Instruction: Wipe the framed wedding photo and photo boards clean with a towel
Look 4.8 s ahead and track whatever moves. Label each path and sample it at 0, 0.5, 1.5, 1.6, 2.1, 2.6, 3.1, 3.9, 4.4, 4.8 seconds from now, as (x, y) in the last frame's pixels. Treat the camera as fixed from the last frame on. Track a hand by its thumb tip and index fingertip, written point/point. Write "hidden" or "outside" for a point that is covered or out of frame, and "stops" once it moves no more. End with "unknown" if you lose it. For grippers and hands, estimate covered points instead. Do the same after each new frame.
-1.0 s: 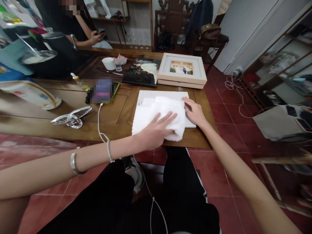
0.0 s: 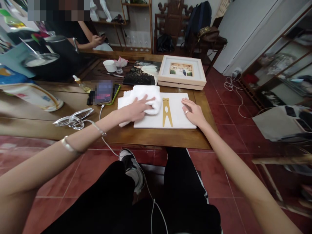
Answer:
white towel: (140, 102) (140, 125) (155, 102) (156, 96) (147, 96) (172, 93) (162, 95) (164, 99) (169, 122) (161, 105)
left hand: (140, 112)/(152, 111) (140, 138)/(152, 140) (159, 112)/(169, 111) (161, 103)/(169, 104) (151, 99)/(157, 100) (182, 96)/(181, 98) (169, 103)/(175, 101) (173, 109)/(179, 106) (182, 138)/(186, 135) (167, 116)/(176, 112)
right hand: (183, 108)/(179, 101) (183, 108)/(179, 101) (183, 108)/(178, 101) (183, 108)/(178, 101) (183, 108)/(179, 101) (183, 108)/(179, 102) (183, 108)/(178, 101) (188, 102)/(185, 95) (186, 101)/(180, 100) (184, 106)/(179, 101)

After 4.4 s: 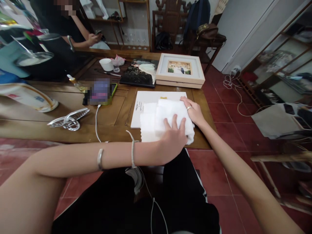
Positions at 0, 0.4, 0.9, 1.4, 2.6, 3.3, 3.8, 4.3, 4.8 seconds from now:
white towel: (167, 121) (159, 103) (159, 124) (145, 98) (137, 111) (140, 122) (143, 94) (138, 101) (139, 109)
left hand: (180, 138)/(185, 134) (165, 115)/(174, 111) (169, 140)/(174, 136) (150, 109)/(159, 106) (141, 124)/(151, 122) (125, 115)/(132, 117) (149, 105)/(157, 103) (141, 111)/(151, 110) (143, 120)/(152, 121)
right hand: (184, 99)/(179, 98) (182, 104)/(177, 100) (181, 107)/(177, 100) stops

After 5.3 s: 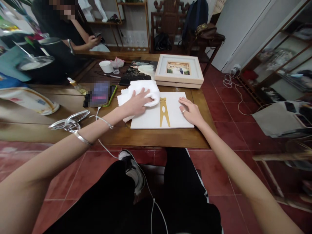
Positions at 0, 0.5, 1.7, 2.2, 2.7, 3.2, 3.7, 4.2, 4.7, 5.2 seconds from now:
white towel: (139, 96) (143, 116) (156, 94) (162, 121) (167, 102) (161, 109) (163, 95) (144, 102) (141, 110) (139, 108)
left hand: (143, 107)/(153, 102) (135, 125)/(152, 127) (163, 102)/(173, 101) (170, 135)/(176, 134) (176, 115)/(183, 111) (167, 116)/(175, 115) (169, 104)/(175, 105) (148, 114)/(158, 113) (140, 125)/(152, 124) (141, 123)/(150, 121)
right hand: (180, 107)/(176, 100) (180, 107)/(176, 100) (181, 107)/(176, 100) (183, 106)/(175, 100) (189, 97)/(184, 93) (181, 105)/(176, 100) stops

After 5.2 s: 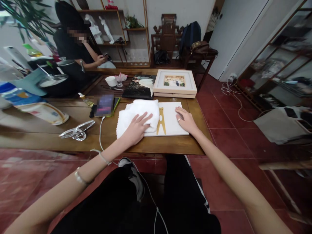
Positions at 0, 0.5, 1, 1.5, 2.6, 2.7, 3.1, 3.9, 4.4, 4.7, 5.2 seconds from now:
white towel: (138, 117) (138, 112) (137, 132) (137, 108) (140, 124) (139, 132) (147, 107) (156, 114) (164, 130) (155, 111) (155, 104)
left hand: (140, 131)/(149, 129) (138, 124)/(148, 122) (140, 146)/(151, 144) (139, 117)/(149, 115) (142, 139)/(152, 138) (140, 148)/(150, 147) (154, 114)/(161, 113) (164, 126)/(171, 121) (174, 143)/(179, 143) (164, 117)/(172, 116) (162, 111)/(169, 110)
right hand: (177, 115)/(172, 110) (177, 115)/(173, 110) (177, 116)/(173, 110) (177, 116)/(172, 110) (177, 116)/(172, 110) (177, 116)/(172, 110) (177, 115)/(173, 110) (178, 113)/(173, 109) (181, 108)/(177, 106) (177, 116)/(171, 111) (177, 115)/(172, 110)

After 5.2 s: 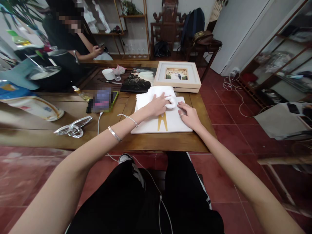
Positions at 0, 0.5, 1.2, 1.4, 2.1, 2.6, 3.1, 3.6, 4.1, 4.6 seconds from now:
white towel: (156, 99) (159, 129) (156, 130) (153, 118) (136, 132) (142, 108) (144, 111) (144, 109) (140, 109) (127, 119)
left hand: (164, 106)/(171, 106) (167, 146)/(174, 145) (162, 145)/(170, 144) (157, 132)/(168, 130) (134, 153)/(145, 156) (151, 118)/(158, 115) (155, 120)/(161, 117) (154, 119)/(160, 120) (154, 115)/(158, 115) (137, 132)/(144, 132)

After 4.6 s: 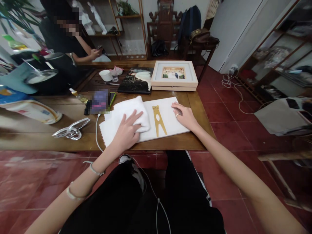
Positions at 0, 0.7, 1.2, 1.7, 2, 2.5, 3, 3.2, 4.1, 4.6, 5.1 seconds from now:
white towel: (125, 120) (154, 120) (162, 109) (127, 113) (121, 113) (125, 115) (128, 123) stops
white wedding photo board with gold stand: (157, 119) (160, 115) (163, 116) (160, 115) (160, 115) (176, 132) (180, 83) (184, 39) (120, 56) (121, 69) (125, 69)
left hand: (135, 132)/(143, 132) (158, 135)/(168, 137) (172, 123)/(180, 121) (133, 126)/(141, 124) (129, 122)/(136, 117) (131, 125)/(139, 120) (139, 137)/(143, 136) (137, 83)/(146, 85) (96, 55)/(107, 51) (135, 85)/(133, 86) (131, 80)/(130, 81)
right hand: (175, 111)/(169, 107) (180, 110)/(173, 105) (188, 102)/(183, 101) (180, 110)/(177, 104) (151, 138)/(150, 119) (175, 149)/(165, 143) unknown

